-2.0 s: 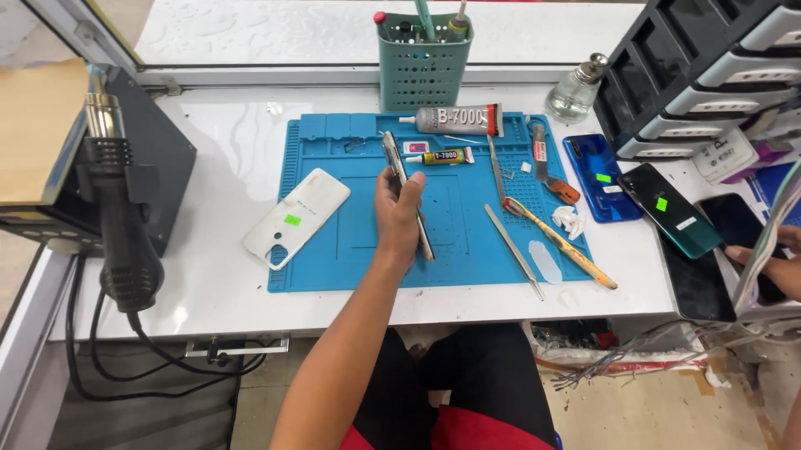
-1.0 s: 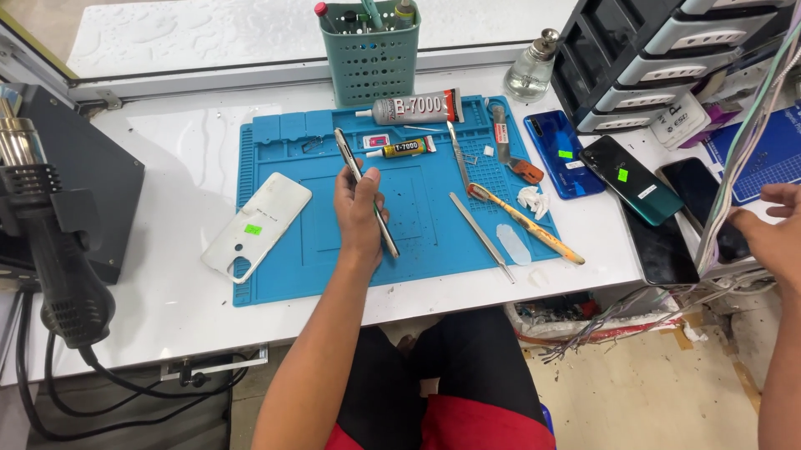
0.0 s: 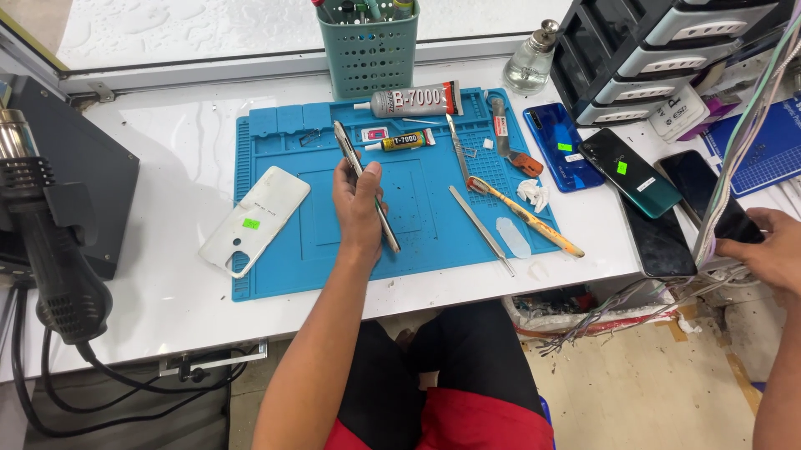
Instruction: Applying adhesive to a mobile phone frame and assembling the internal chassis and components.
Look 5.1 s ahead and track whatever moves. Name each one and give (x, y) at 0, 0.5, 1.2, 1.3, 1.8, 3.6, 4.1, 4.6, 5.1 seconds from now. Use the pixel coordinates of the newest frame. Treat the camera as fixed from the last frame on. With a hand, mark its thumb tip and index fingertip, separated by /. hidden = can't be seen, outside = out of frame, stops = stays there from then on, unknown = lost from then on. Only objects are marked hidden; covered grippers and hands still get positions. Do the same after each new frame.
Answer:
opened phone with exposed battery: (367, 188) (366, 188) (368, 188) (368, 186) (368, 187) (374, 181) (385, 173) (383, 171) (395, 164)
black smartphone: (707, 196) (708, 187) (707, 183) (706, 182) (707, 185) (679, 197) stops
left hand: (374, 166)/(364, 154) (374, 166)/(364, 154) (374, 165)/(366, 159) (374, 164)/(366, 159) (373, 164)/(366, 159) (383, 156)/(357, 150) (403, 167)/(367, 139) (400, 163)/(342, 147) (375, 165)/(375, 157)
right hand: (710, 243)/(753, 213) (714, 242)/(750, 172) stops

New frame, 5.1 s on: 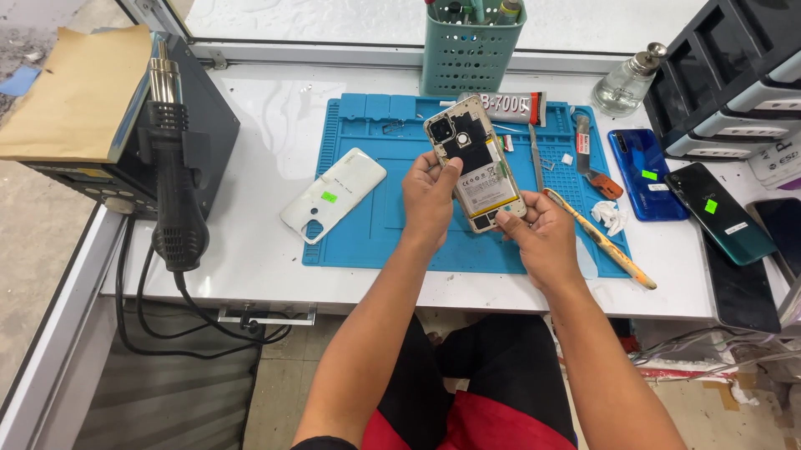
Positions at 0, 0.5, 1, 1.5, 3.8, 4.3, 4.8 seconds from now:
opened phone with exposed battery: (476, 164) (485, 173) (490, 181) (480, 183) (448, 166) (457, 173) (459, 182)
left hand: (458, 161)/(457, 153) (474, 160)/(468, 153) (495, 175)/(478, 166) (477, 159)/(468, 159) (433, 161)/(441, 156) (446, 159)/(459, 157) (450, 171)/(455, 165)
right hand: (497, 213)/(505, 196) (519, 174)/(496, 186) (500, 185)/(505, 191) (474, 215)/(496, 189) outside unknown

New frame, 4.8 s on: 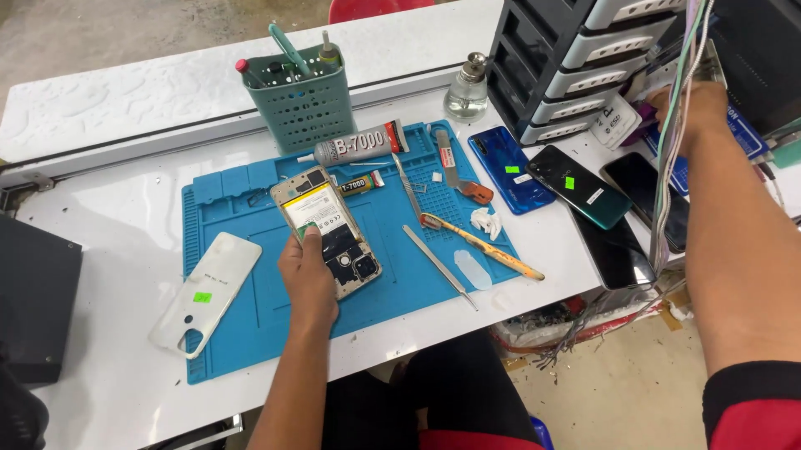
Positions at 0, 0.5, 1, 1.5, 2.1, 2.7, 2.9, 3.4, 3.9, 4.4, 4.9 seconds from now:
opened phone with exposed battery: (327, 234) (322, 229) (322, 229) (316, 228) (322, 231) (328, 235) (326, 237) (324, 236) (328, 235) (318, 238) (343, 239)
left hand: (310, 228)/(319, 217) (306, 225)/(313, 213) (306, 224)/(314, 212) (296, 224)/(313, 210) (305, 229)/(325, 225) (313, 232)/(332, 226) (312, 233)/(333, 230) (302, 231)/(328, 229) (304, 226)/(330, 234) (301, 219)/(324, 233) (329, 221)/(340, 216)
right hand: (675, 94)/(651, 98) (659, 100)/(684, 104) (661, 119)/(666, 119) (600, 127)/(592, 111) (343, 219)/(330, 201) (329, 225)/(321, 204) (328, 225)/(319, 206) (321, 226)/(316, 203) (327, 226)/(341, 210) (345, 212)/(358, 201) (347, 196)/(347, 185)

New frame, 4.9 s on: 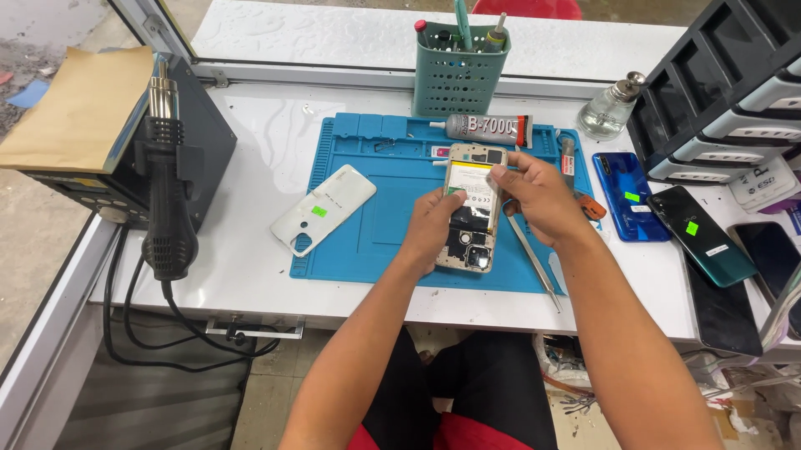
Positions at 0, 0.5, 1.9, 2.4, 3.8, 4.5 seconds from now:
opened phone with exposed battery: (471, 207) (461, 183) (438, 209) (451, 202) (441, 248) (439, 248)
left hand: (475, 184)/(474, 187) (374, 163)/(430, 147) (386, 167)/(444, 159) (438, 176)/(452, 162) (412, 278)/(411, 221) (413, 278)/(403, 211)
right hand: (491, 170)/(488, 162) (479, 214)/(488, 190) (439, 263)/(473, 207) (453, 254)/(469, 211) (483, 284)/(457, 224) (477, 282)/(474, 214)

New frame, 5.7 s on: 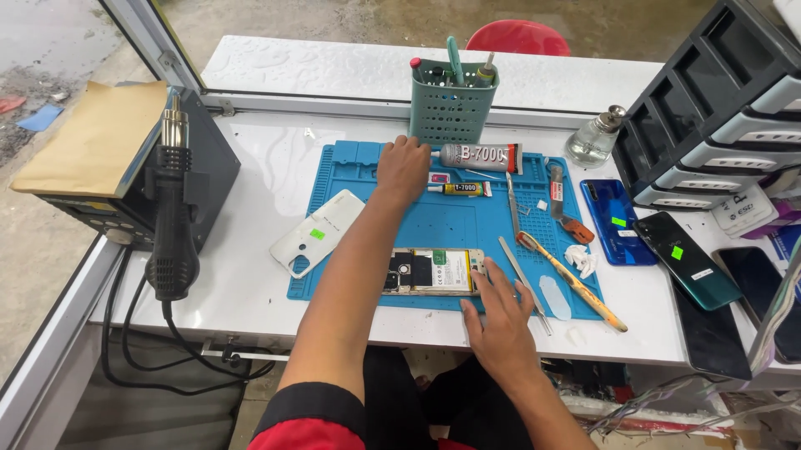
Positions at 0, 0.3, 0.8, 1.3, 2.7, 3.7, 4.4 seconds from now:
large silver B-7000 glue tube: (482, 156) (491, 149) (515, 217) (522, 312) (514, 302) (434, 212) (429, 213)
small glue tube cap: (434, 154) (442, 148) (452, 234) (443, 333) hidden (355, 310) (356, 313)
left hand: (428, 162)/(427, 155) (446, 147)/(436, 156) (456, 230)/(460, 235) (443, 323)/(441, 343) (399, 295)/(397, 311) (373, 287)/(375, 291) (374, 287)/(377, 290)
right hand: (465, 303)/(472, 273) (465, 304)/(471, 279) (518, 279)/(500, 262) (499, 310)/(495, 300) (508, 292)/(510, 289) (420, 211)/(424, 217) (412, 213)/(420, 218)

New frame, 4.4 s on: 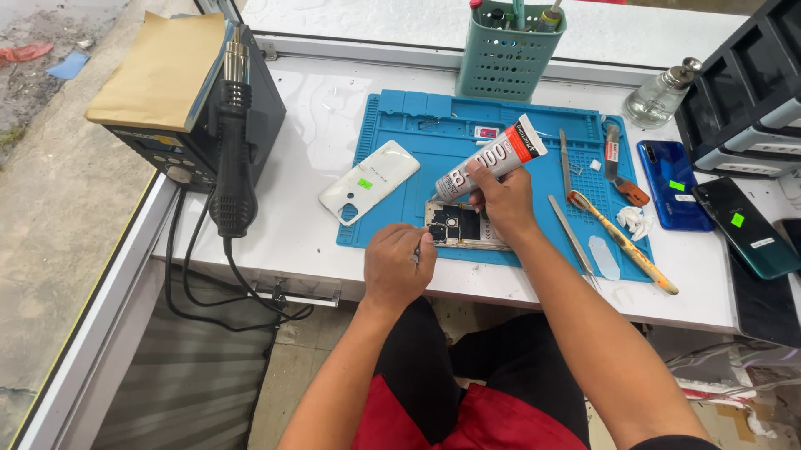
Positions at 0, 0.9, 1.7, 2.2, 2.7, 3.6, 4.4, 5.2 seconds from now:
large silver B-7000 glue tube: (492, 160) (499, 159) (509, 159) (520, 160) (531, 161) (548, 164) (573, 167) (596, 172)
right hand: (470, 161)/(475, 168) (476, 160)/(481, 164) (486, 161)/(489, 165) (497, 161)/(501, 166) (507, 163)/(511, 166) (525, 166)/(528, 165) (549, 168)/(552, 171) (572, 170)/(574, 171)

